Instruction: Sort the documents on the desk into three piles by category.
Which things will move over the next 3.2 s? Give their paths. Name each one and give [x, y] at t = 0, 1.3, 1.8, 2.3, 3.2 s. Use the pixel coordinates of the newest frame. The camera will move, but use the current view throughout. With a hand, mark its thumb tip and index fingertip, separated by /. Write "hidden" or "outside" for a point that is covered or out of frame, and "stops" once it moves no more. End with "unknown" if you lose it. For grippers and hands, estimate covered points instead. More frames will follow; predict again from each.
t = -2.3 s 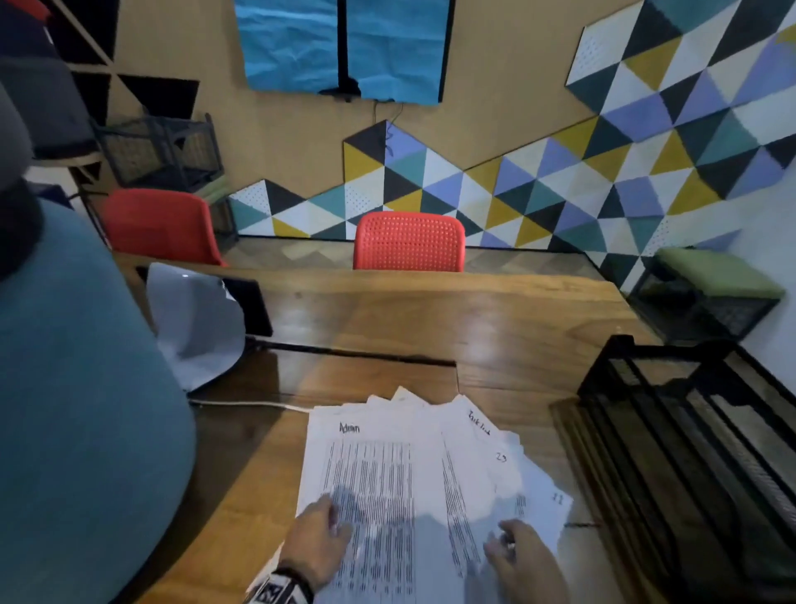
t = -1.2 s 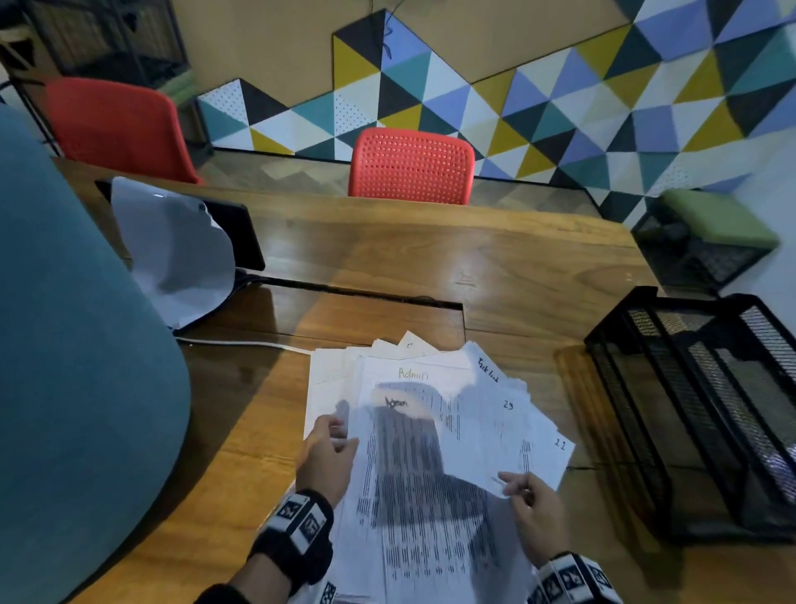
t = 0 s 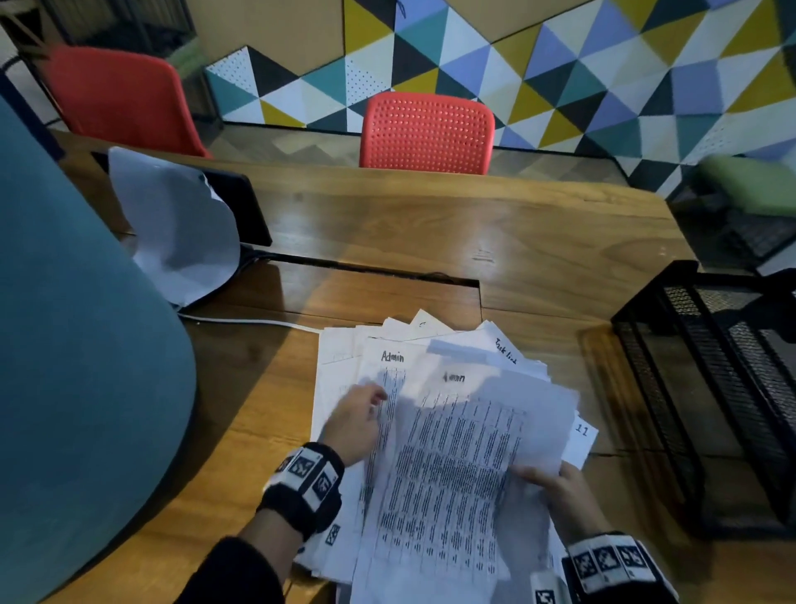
bunch of Admin sheets: [454, 479] [455, 495] [452, 497] [448, 501] [273, 445]
left hand: [371, 416]/[388, 397] [425, 437]/[423, 418] [377, 372]/[381, 377] [413, 409]/[430, 413] [222, 444]/[214, 431]
right hand: [510, 471]/[512, 462] [514, 466]/[516, 441] [569, 441]/[538, 442] [524, 447]/[520, 438] [477, 449]/[518, 436]

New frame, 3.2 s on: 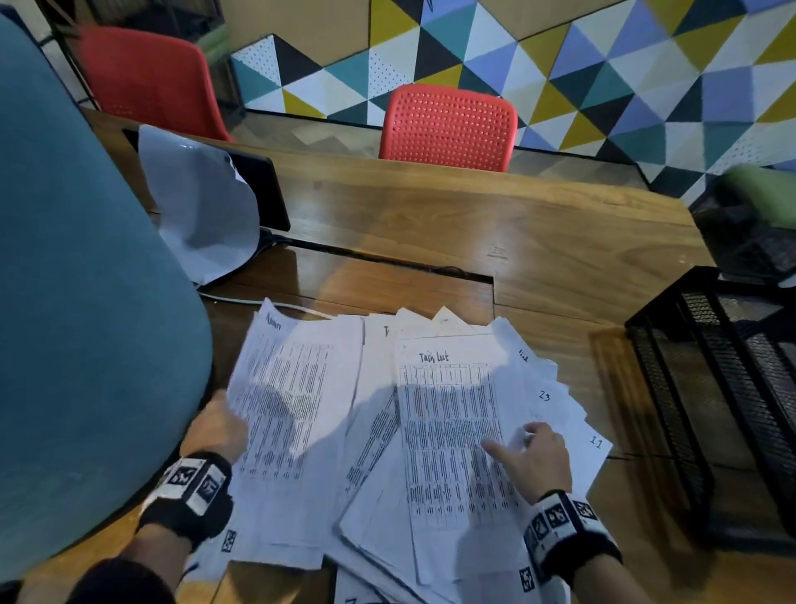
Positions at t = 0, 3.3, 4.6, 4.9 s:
bunch of Admin sheets: [284, 423] [270, 415] stops
left hand: [234, 419]/[227, 407] [415, 409]/[391, 401] unknown
right hand: [483, 441]/[524, 432] [522, 445]/[535, 443] unknown

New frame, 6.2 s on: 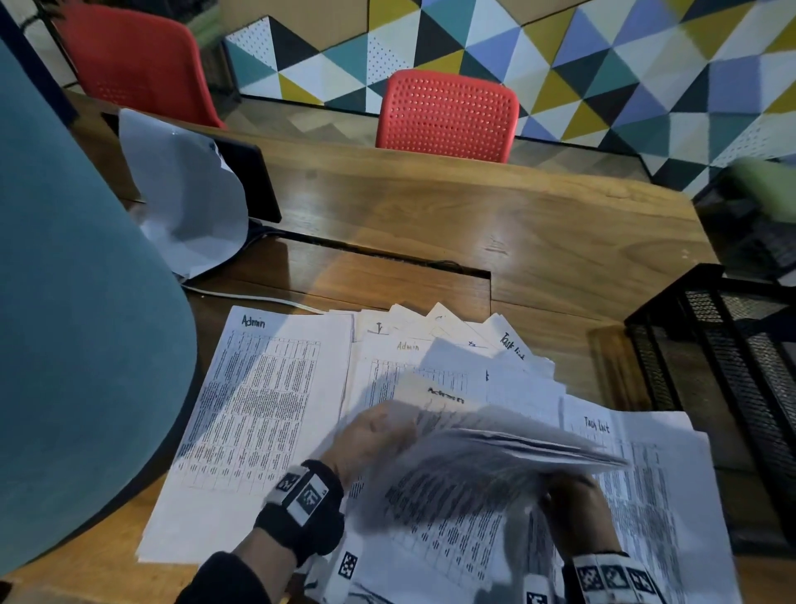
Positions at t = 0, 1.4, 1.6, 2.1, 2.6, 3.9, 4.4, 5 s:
bunch of Admin sheets: [460, 498] [450, 444] [363, 403] [243, 444] stops
bunch of Task List sheets: hidden hidden [489, 479] [486, 479] [465, 477] [474, 495] [468, 480] [471, 479]
left hand: [430, 413]/[419, 426] [428, 444]/[401, 404] [318, 392]/[317, 402] [358, 425]/[342, 396] [430, 449]/[422, 428] [408, 431]/[415, 431] [425, 429]/[403, 393] [368, 344]/[369, 355]
right hand: [529, 479]/[528, 474] [481, 446]/[479, 422] [513, 425]/[516, 428] [520, 478]/[547, 471] [523, 470]/[542, 451] [530, 477]/[538, 482] [511, 461]/[543, 448] [524, 482]/[525, 466]

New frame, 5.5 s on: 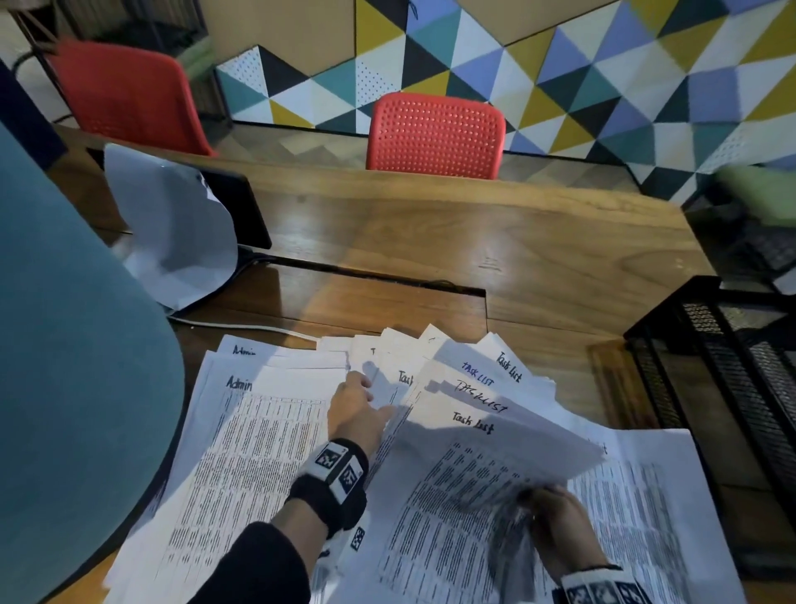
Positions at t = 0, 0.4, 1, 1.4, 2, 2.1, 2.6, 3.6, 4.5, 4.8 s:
bunch of Task List sheets: [466, 504] [470, 496] [470, 508] [474, 514] [478, 522] [561, 505] [632, 538] hidden hidden hidden
Task List sheet with yellow heading: hidden hidden hidden hidden [427, 452] [427, 452] [467, 514] [616, 534] [625, 516] [625, 516]
Task List sheets with black scribble: hidden hidden hidden hidden hidden hidden hidden [433, 504] [463, 504] [457, 502]
left hand: [393, 405]/[375, 388] [381, 413]/[365, 397] [399, 413]/[389, 412] [390, 388]/[380, 425] [401, 397]/[400, 419] [402, 424]/[376, 412] [409, 441]/[409, 436] [404, 473]/[353, 407] [378, 425]/[378, 447] [396, 429]/[408, 425]
right hand: [522, 507]/[517, 491] [520, 508]/[517, 494] [539, 504]/[537, 495] [552, 511]/[554, 503] [560, 498]/[553, 480] [629, 482]/[619, 465] [687, 513]/[706, 490] [609, 486]/[642, 454] [551, 502]/[549, 499] [520, 488]/[528, 474]

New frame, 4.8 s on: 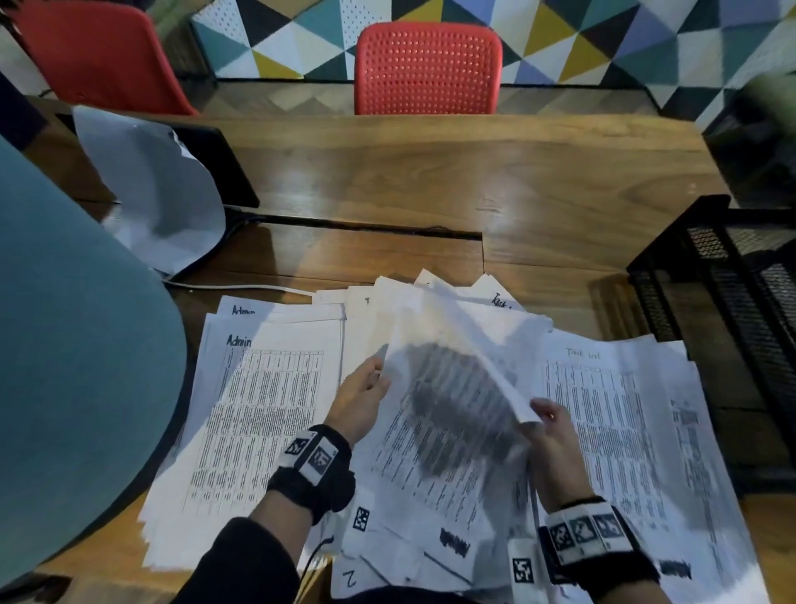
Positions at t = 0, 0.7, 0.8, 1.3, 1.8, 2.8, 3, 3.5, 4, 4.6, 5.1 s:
Task List sheets with black scribble: [442, 430] [439, 456] [453, 454] [593, 434] [640, 440] stops
bunch of ADMIN sheets: hidden [445, 346] [442, 344] [411, 338] [423, 434] [453, 459] [461, 443] [444, 431] [451, 444] [325, 377] [235, 422]
Task List sheets with blue heading: [479, 319] [479, 319] [479, 319] [479, 319] [479, 319] [479, 319] [479, 319] [479, 319] [479, 319] [479, 319] [440, 406]
left hand: [390, 371]/[401, 366] [394, 353]/[393, 346] [397, 355]/[389, 351] [348, 312]/[345, 303] [381, 346]/[374, 348] [385, 368]/[388, 371] [383, 381]/[384, 372] [391, 364]/[380, 365] [404, 375]/[394, 381] [272, 356]/[272, 352] [350, 387]/[337, 356]
right hand: [512, 418]/[521, 406] [491, 445]/[494, 421] [497, 438]/[500, 421] [648, 414]/[678, 405] [492, 395]/[507, 399] [505, 451]/[512, 449] [504, 459]/[509, 446] [493, 413]/[501, 406] [498, 443]/[503, 434] [499, 418]/[514, 421] [471, 425]/[521, 423]

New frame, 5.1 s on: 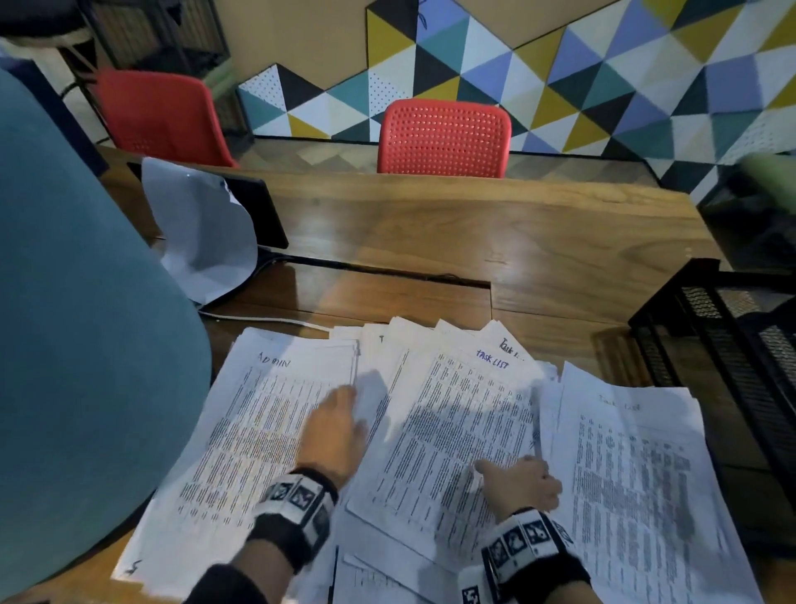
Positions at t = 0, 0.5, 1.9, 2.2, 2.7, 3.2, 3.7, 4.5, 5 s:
Task List sheets with blue heading: [448, 442] [458, 454] [464, 478] [478, 467] [481, 486] [493, 470] [474, 484] [640, 507] [654, 494]
left hand: [361, 419]/[351, 388] [417, 432]/[392, 401] [401, 411]/[397, 391] [425, 402]/[408, 413] [420, 408]/[422, 427] [428, 422]/[421, 422] [413, 398]/[424, 408] [446, 430]/[408, 398] [430, 428]/[420, 408]
right hand: [477, 466]/[526, 468] [499, 448]/[517, 444] [519, 475]/[515, 458] [528, 465]/[541, 437] [546, 469]/[540, 462] [535, 455]/[535, 452] [530, 478]/[524, 457] [708, 508]/[731, 504] [541, 472]/[544, 482]

